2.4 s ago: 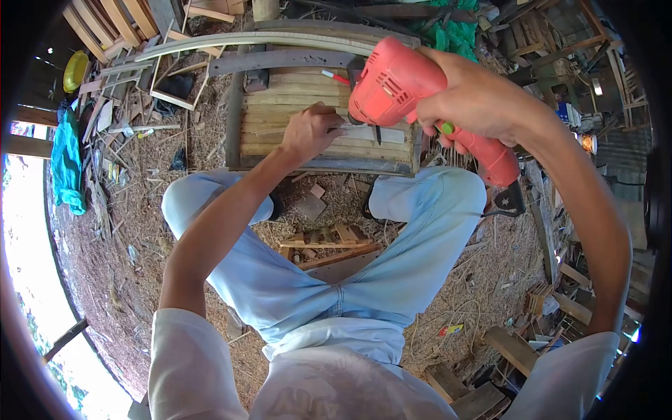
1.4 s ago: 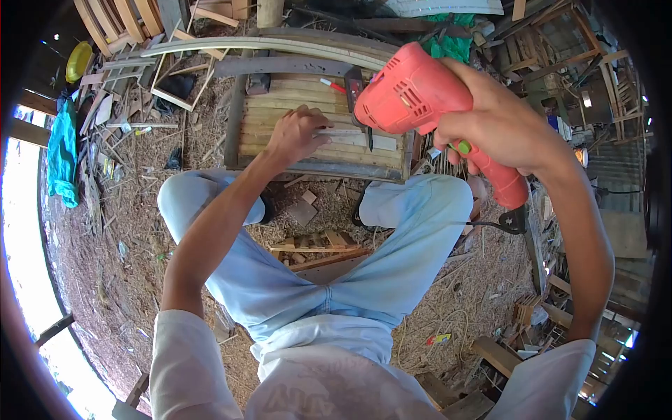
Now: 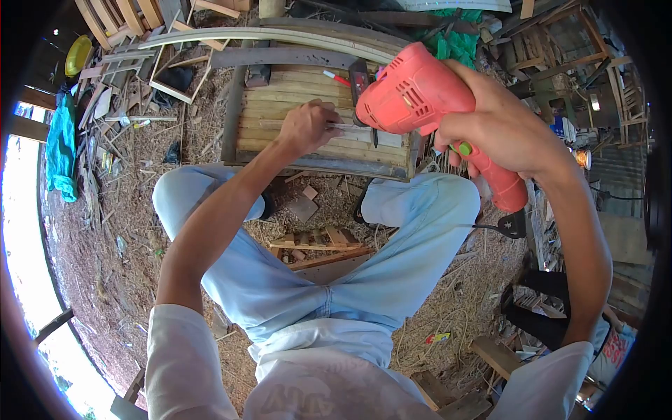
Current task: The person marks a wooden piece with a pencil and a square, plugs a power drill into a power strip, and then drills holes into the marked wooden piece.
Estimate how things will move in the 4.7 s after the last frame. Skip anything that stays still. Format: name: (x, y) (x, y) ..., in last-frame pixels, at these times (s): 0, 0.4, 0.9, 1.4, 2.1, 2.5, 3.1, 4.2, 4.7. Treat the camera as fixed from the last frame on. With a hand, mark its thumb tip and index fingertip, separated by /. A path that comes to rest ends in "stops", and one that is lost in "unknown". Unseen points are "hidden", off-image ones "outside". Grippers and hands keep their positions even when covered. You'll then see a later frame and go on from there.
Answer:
red power drill: (430, 102) (430, 101) (430, 99) (406, 85) (415, 93) (416, 92) (413, 94) (419, 101) (424, 91)
right hand: (444, 130)/(431, 90) (444, 128)/(427, 87) (444, 126)/(428, 86) (419, 111)/(408, 82) (437, 126)/(410, 83) (432, 121)/(408, 80) (424, 121)/(401, 81) (430, 126)/(409, 86) (441, 121)/(420, 85)

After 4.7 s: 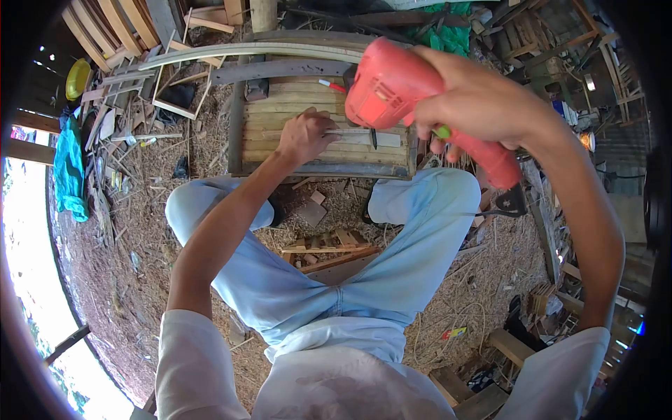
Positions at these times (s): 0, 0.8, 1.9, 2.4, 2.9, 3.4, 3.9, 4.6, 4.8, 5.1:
red power drill: (407, 92) (419, 101) (414, 99) (413, 100) (412, 99) (412, 99) (406, 94) (376, 89) (378, 88) (376, 97)
right hand: (425, 119)/(405, 86) (435, 133)/(416, 79) (428, 127)/(413, 82) (428, 127)/(412, 86) (428, 125)/(410, 84) (428, 123)/(410, 85) (421, 115)/(400, 79) (394, 113)/(381, 93) (396, 110)/(382, 87) (395, 119)/(379, 90)

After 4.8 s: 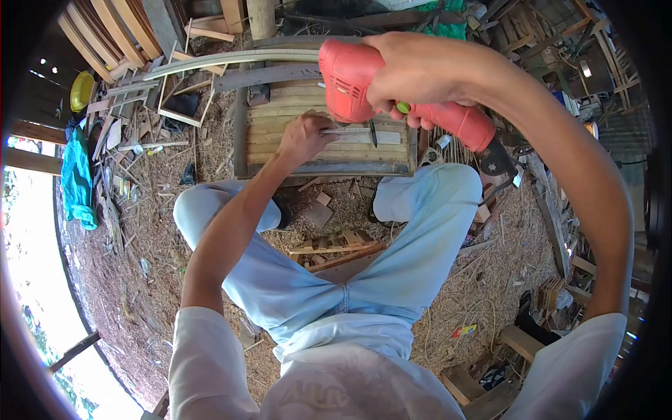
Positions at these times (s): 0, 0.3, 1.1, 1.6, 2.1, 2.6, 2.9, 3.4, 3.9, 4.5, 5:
red power drill: (368, 85) (367, 94) (383, 96) (389, 96) (394, 95) (389, 92) (384, 91) (380, 92) (380, 89) (389, 88) (411, 83)
right hand: (385, 104)/(373, 84) (385, 113)/(370, 87) (394, 114)/(378, 74) (399, 117)/(386, 86) (405, 112)/(390, 83) (404, 113)/(384, 85) (398, 111)/(379, 82) (396, 109)/(377, 81) (393, 107)/(381, 86) (402, 107)/(381, 75) (428, 105)/(408, 63)

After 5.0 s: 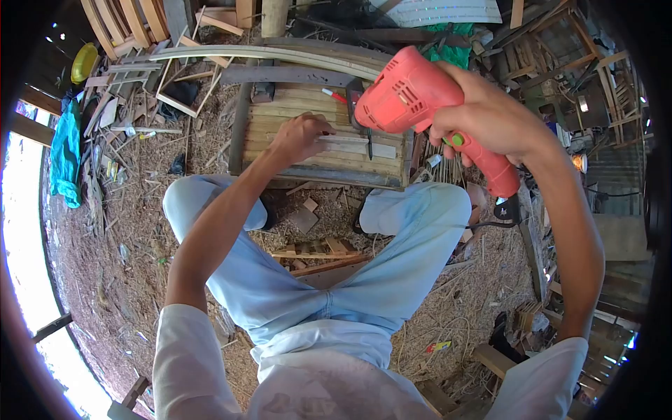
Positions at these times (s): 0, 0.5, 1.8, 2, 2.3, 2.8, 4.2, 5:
red power drill: (422, 102) (412, 108) (401, 106) (393, 109) (409, 108) stops
right hand: (437, 125)/(421, 83) (425, 130)/(410, 88) (413, 124)/(392, 88) (408, 128)/(385, 84) (417, 126)/(407, 100) (425, 128)/(411, 85) stops

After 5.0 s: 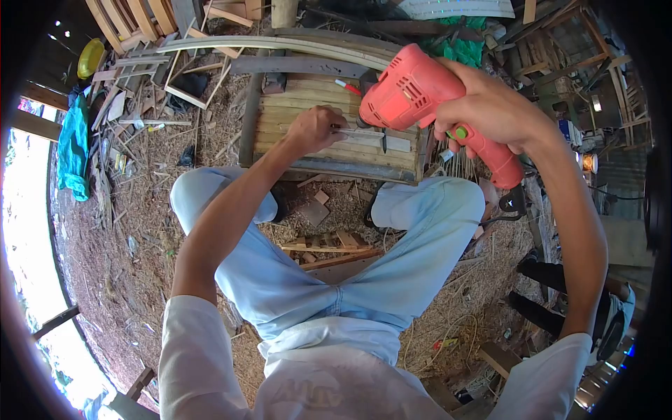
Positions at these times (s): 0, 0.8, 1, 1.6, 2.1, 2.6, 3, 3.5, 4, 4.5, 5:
red power drill: (426, 98) (411, 92) (408, 87) (410, 95) (410, 97) (414, 99) (414, 101) (412, 98) (407, 99) (407, 98) (429, 82)
right hand: (442, 118)/(425, 74) (430, 109)/(407, 75) (426, 104)/(409, 79) (427, 117)/(403, 80) (429, 121)/(406, 83) (426, 119)/(413, 92) (425, 123)/(405, 87) (423, 119)/(400, 79) (420, 119)/(400, 83) (421, 116)/(401, 84) (446, 110)/(424, 64)

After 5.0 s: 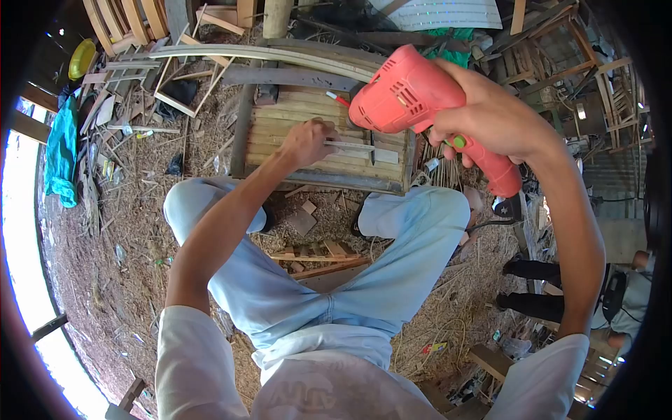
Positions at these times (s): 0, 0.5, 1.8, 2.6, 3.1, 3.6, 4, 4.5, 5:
red power drill: (422, 101) (424, 114) (416, 115) stops
right hand: (438, 128)/(417, 83) (441, 139)/(424, 97) (430, 138)/(412, 96) (426, 139)/(410, 97) unknown

